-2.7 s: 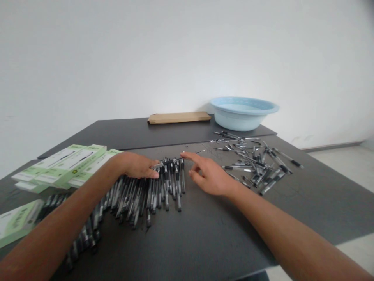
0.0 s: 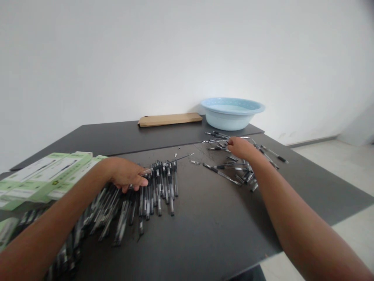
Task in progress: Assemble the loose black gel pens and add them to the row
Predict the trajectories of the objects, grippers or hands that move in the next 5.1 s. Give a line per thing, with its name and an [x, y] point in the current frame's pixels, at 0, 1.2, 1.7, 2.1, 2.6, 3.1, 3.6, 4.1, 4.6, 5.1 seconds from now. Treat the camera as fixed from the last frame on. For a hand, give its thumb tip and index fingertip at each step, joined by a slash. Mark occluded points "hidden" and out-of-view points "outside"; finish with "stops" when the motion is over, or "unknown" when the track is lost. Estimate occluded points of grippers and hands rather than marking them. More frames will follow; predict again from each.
thin black ink refill: hidden [182, 160] [183, 160] [182, 160] [180, 162] [180, 161] [180, 161] [178, 163] [176, 165] [176, 166]
clear pen cap with black clip: hidden [200, 153] [201, 154] [198, 157] [196, 158] [196, 158] [196, 159] [193, 160] stops
right hand: [230, 147]/[229, 148] [193, 157]/[192, 158] [192, 159]/[192, 158] [190, 160]/[189, 160] [189, 162]/[187, 161] [188, 161]/[186, 158] [189, 163]/[187, 161] [186, 164]/[185, 163] [185, 166]/[182, 165] [185, 167]/[181, 165]

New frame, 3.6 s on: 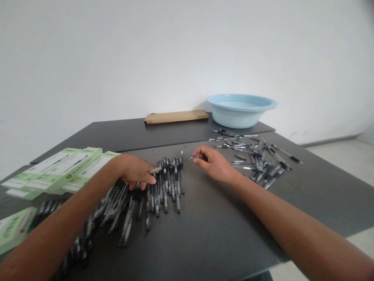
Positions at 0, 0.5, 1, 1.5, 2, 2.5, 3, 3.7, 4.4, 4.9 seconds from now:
thin black ink refill: [187, 158] [184, 160] [183, 163] [182, 163] [181, 163] [180, 163] [177, 165] hidden hidden hidden
clear pen cap with black clip: [203, 157] [200, 158] [199, 160] [199, 161] [199, 161] [199, 162] [197, 166] [200, 159] hidden hidden
right hand: [195, 160]/[194, 158] [192, 161]/[192, 160] [191, 163]/[189, 163] [192, 164]/[188, 162] [192, 165]/[186, 160] [192, 166]/[185, 161] [190, 171]/[181, 164] [193, 164]/[188, 156] [185, 150]/[189, 150] [180, 154]/[182, 150]

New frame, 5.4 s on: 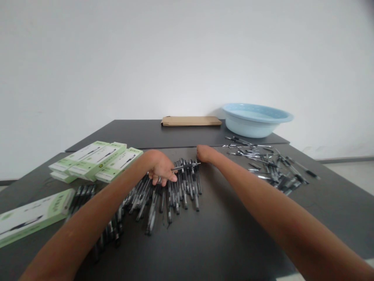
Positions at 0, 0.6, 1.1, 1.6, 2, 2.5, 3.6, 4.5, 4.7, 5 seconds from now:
clear pen cap with black clip: hidden hidden [213, 149] [213, 153] [213, 155] [215, 152] [207, 158] hidden hidden hidden
small silver pen tip: hidden hidden [202, 149] [202, 161] [205, 158] [207, 155] [198, 162] stops

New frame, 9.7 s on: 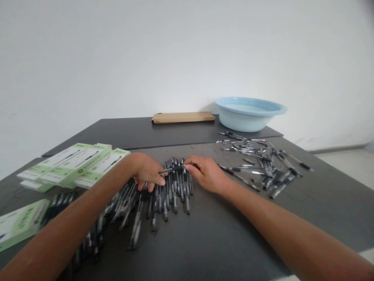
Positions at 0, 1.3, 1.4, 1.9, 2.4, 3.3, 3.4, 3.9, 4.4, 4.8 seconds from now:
clear pen cap with black clip: hidden hidden hidden hidden hidden [196, 155] [197, 155] [195, 157] [193, 161] [189, 164]
small silver pen tip: [185, 165] [186, 166] [186, 166] [185, 167] [186, 167] [183, 158] [184, 160] [184, 161] [185, 163] hidden
right hand: [186, 167]/[184, 166] [191, 164]/[190, 160] [188, 169]/[187, 165] [185, 168]/[186, 171] [186, 170]/[185, 167] [194, 160]/[192, 156] [195, 160]/[193, 157] [195, 160]/[191, 160] [192, 163]/[187, 164] [188, 167]/[183, 163]

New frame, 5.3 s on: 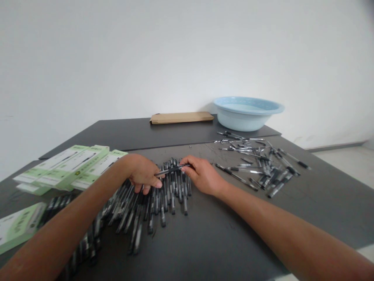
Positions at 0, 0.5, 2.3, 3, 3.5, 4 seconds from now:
black gel pen with clear barrel: [166, 172] [164, 170] [172, 174] [189, 159] [185, 166] [166, 172]
clear pen cap with black clip: [185, 165] [181, 164] [187, 171] [200, 148] [197, 148] [169, 156]
right hand: [183, 168]/[179, 168] [180, 168]/[177, 168] [181, 178]/[178, 172] [202, 142]/[202, 152] [194, 146]/[197, 159] [164, 161]/[171, 168]

